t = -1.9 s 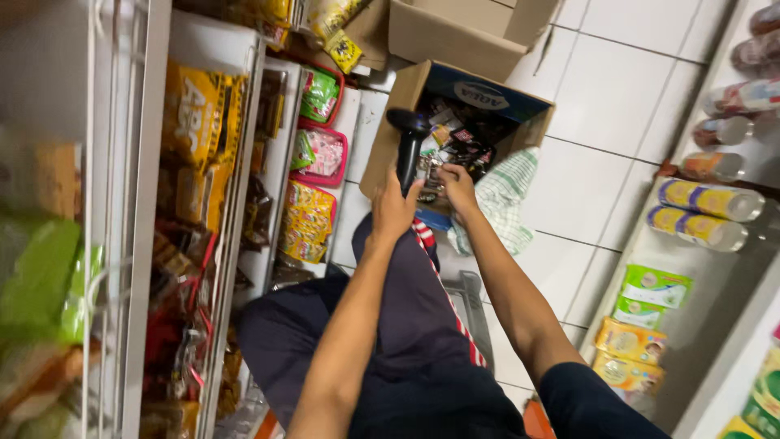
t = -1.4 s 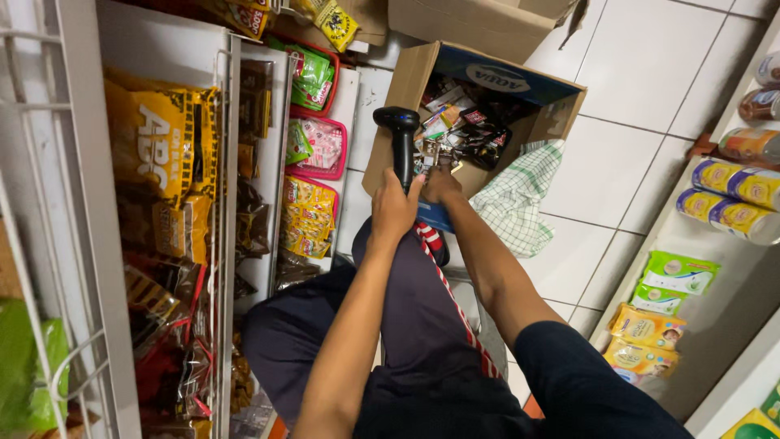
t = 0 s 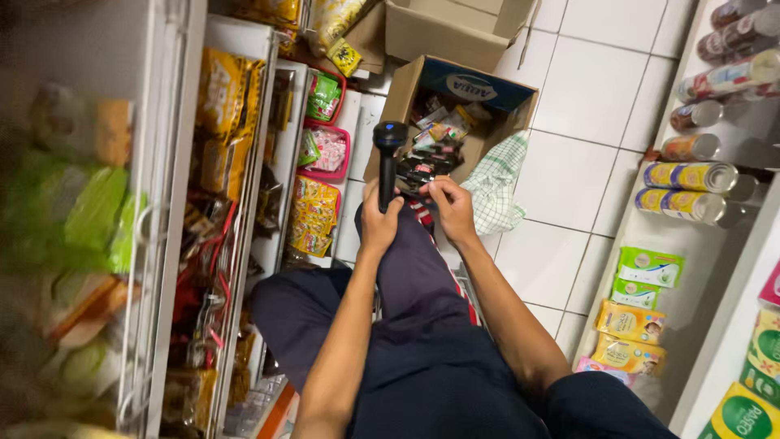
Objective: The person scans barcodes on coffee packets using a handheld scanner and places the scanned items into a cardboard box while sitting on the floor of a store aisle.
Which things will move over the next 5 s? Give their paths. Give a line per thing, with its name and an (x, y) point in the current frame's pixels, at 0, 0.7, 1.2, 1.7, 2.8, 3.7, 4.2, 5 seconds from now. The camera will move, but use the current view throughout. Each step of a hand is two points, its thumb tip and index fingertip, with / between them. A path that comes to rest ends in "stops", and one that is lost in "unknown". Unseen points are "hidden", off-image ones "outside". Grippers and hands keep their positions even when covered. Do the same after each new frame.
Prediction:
black handheld barcode scanner: (388, 156) (390, 202) (390, 212) (412, 195) (406, 256) (400, 245) (351, 306) (355, 306)
strip of black Torabika coffee sachets: (427, 165) (425, 215) (437, 231) (441, 223) (442, 222) (398, 273) (375, 300) hidden
white and green checked cloth: (497, 187) (497, 187) (497, 187) (497, 187) (497, 187) (442, 213) (392, 223) (381, 254)
left hand: (399, 198)/(394, 189) (407, 244)/(407, 236) (410, 242)/(409, 241) (419, 229)/(423, 233) (440, 246)/(437, 220) (421, 250)/(410, 240) (361, 283)/(346, 279) (368, 285)/(351, 278)
right hand: (432, 183)/(424, 189) (445, 238)/(450, 231) (441, 257)/(446, 250) (453, 242)/(457, 236) (462, 224)/(466, 216) (452, 238)/(454, 213) (388, 271)/(381, 243) (396, 308)/(383, 274)

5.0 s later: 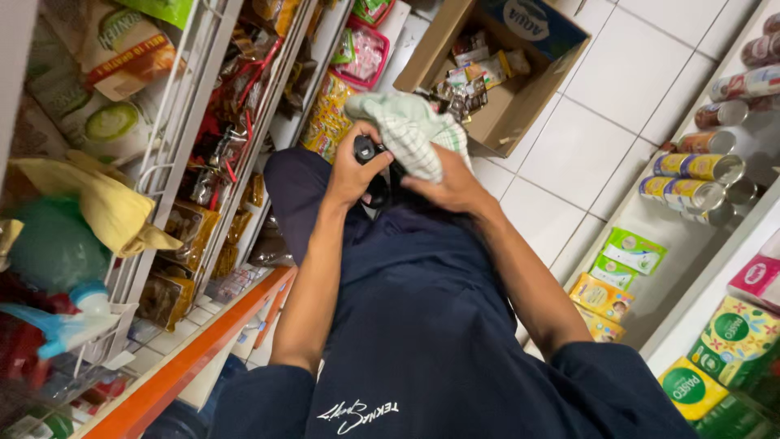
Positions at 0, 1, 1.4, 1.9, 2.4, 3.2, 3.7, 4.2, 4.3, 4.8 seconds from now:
black handheld barcode scanner: (372, 174) (377, 155) (388, 189) (390, 153) (405, 193) (401, 214) (410, 216) (391, 203) (378, 193) (379, 215)
strip of black Torabika coffee sachets: hidden (406, 166) hidden hidden hidden hidden hidden (380, 128) (364, 126) (369, 133)
white and green checked cloth: (412, 129) (442, 60) (403, 120) (404, 108) (374, 130) (376, 125) (395, 120) (487, 102) (444, 119) (395, 147)
left hand: (390, 157)/(377, 146) (401, 138)/(399, 123) (388, 135)/(388, 125) (418, 151)/(408, 125) (357, 137)/(367, 123) (349, 151)/(368, 132) (374, 149)/(398, 134) (350, 143)/(369, 139) (356, 140)/(376, 132) (354, 153)/(379, 143)
right hand: (413, 181)/(410, 143) (438, 167)/(410, 128) (439, 154)/(423, 114) (417, 116)/(415, 90) (421, 172)/(407, 140) (424, 149)/(426, 137) (398, 167)/(425, 123) (456, 124)/(467, 94) (410, 175)/(413, 131) (405, 188)/(400, 125)

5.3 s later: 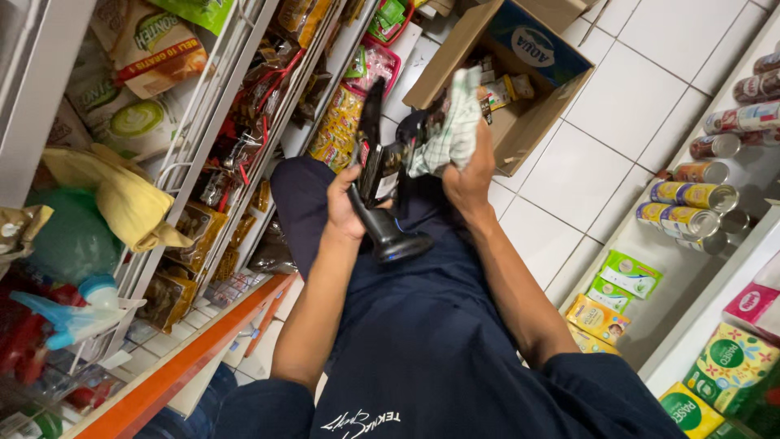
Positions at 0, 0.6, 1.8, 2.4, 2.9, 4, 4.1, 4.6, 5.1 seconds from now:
black handheld barcode scanner: (383, 229) (361, 219) (374, 189) (376, 163) (407, 152) (378, 181) (381, 170) (332, 191) (334, 196)
strip of black Torabika coffee sachets: (383, 159) (361, 155) (405, 123) (427, 122) (428, 123) (402, 132) (402, 135) (403, 135) (411, 151)
white and green checked cloth: (451, 128) (427, 137) (460, 122) (537, 139) (529, 141) (492, 160) stops
left hand: (354, 169)/(379, 155) (351, 171)/(346, 162) (406, 146)/(396, 124) (432, 147)/(420, 136) (432, 147)/(420, 129) (404, 161)/(402, 145) (410, 171)/(405, 150) (401, 197)/(406, 182) (399, 209)/(407, 192)
right hand: (450, 148)/(464, 114) (423, 177)/(408, 149) (465, 155)/(459, 130) (488, 177)/(494, 150) (482, 151)/(490, 137) (419, 167)/(420, 154) (421, 169)/(423, 152) (441, 152)/(434, 140) (405, 122)/(393, 111)

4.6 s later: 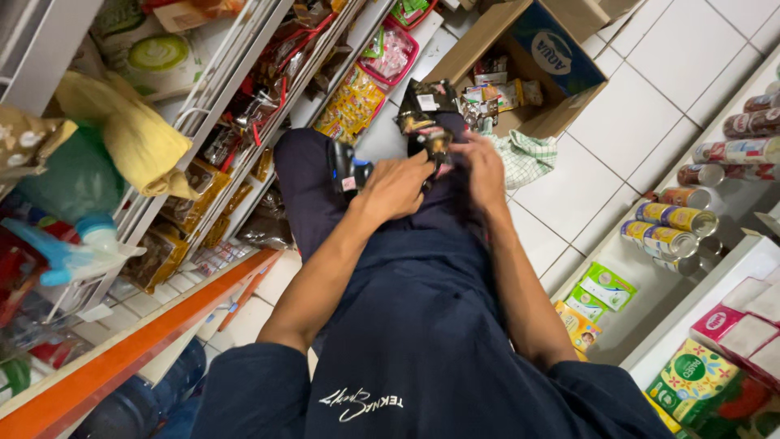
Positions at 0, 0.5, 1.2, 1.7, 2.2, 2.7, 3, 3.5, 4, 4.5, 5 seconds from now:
black handheld barcode scanner: (350, 172) (350, 178) (399, 151) (420, 173) (401, 187) (419, 175) (426, 180) (463, 189) (469, 174) (449, 190) (474, 169)
strip of black Torabika coffee sachets: (429, 126) (431, 144) (443, 119) (454, 132) (442, 137) (447, 122) (453, 125) (449, 127) (446, 141) (451, 142) (438, 137)
left hand: (418, 187)/(426, 173) (414, 199)/(423, 184) (413, 141)/(406, 124) (454, 174)/(420, 125) (424, 135)/(424, 132) (432, 120)/(431, 119) (421, 123)/(425, 122) (434, 129)/(432, 119) (435, 146)/(441, 136) (440, 160)/(445, 137) (425, 136)/(427, 109)
right hand: (463, 149)/(458, 136) (428, 115)/(417, 102) (470, 121)/(457, 132) (463, 131)/(479, 98) (483, 119)/(483, 94) (421, 194)/(437, 170) (429, 203)/(432, 177) (473, 181)/(466, 157) (493, 175)/(483, 149) (463, 194)/(463, 168) (453, 193)/(467, 172)

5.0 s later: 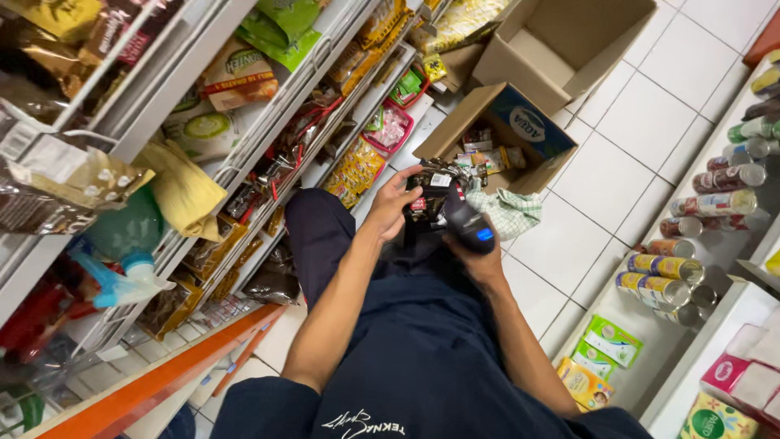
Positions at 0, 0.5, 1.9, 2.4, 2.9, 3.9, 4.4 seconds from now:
black handheld barcode scanner: (466, 219) (472, 192) (460, 222) (460, 221) (485, 192) (454, 223) (488, 185)
strip of black Torabika coffee sachets: (433, 193) (431, 199) (428, 189) (428, 194) (438, 213) (428, 189) (433, 200)
left hand: (420, 192)/(422, 169) (432, 189)/(430, 162) (414, 197)/(430, 169) (425, 190)/(430, 178) (421, 206)/(415, 182) (415, 197)/(420, 161) (415, 216)/(409, 173)
right hand: (448, 240)/(459, 222) (442, 210)/(457, 186) (466, 245)/(471, 227) (462, 253)/(466, 224) (453, 203)/(467, 193) (454, 251)/(458, 231) (458, 196)/(473, 185)

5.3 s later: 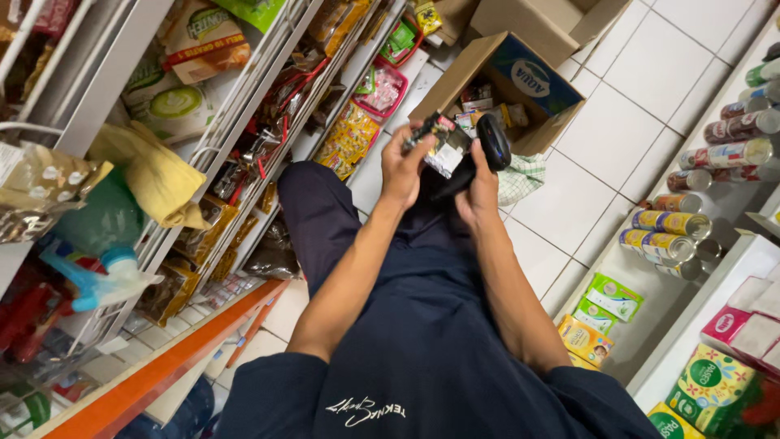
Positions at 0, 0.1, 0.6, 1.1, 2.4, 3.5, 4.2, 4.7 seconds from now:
black handheld barcode scanner: (490, 145) (493, 143) (469, 148) (474, 198) (478, 144) (462, 169) (486, 143) (483, 136)
strip of black Torabika coffee sachets: (444, 146) (442, 150) (425, 174) (435, 160) (427, 172) (428, 141) (420, 148) (431, 137)
left hand: (430, 139)/(425, 127) (432, 153)/(430, 136) (431, 164)/(434, 153) (436, 154)/(434, 134) (411, 155)/(426, 157) (421, 143)/(427, 132) (416, 154)/(420, 130) (423, 146)/(417, 128)
right hand: (475, 146)/(471, 140) (467, 145)/(470, 140) (445, 168)/(454, 155) (475, 219)/(486, 202) (448, 168)/(463, 147) (465, 192)/(468, 172) (464, 161)/(480, 132) (451, 157)/(457, 133)

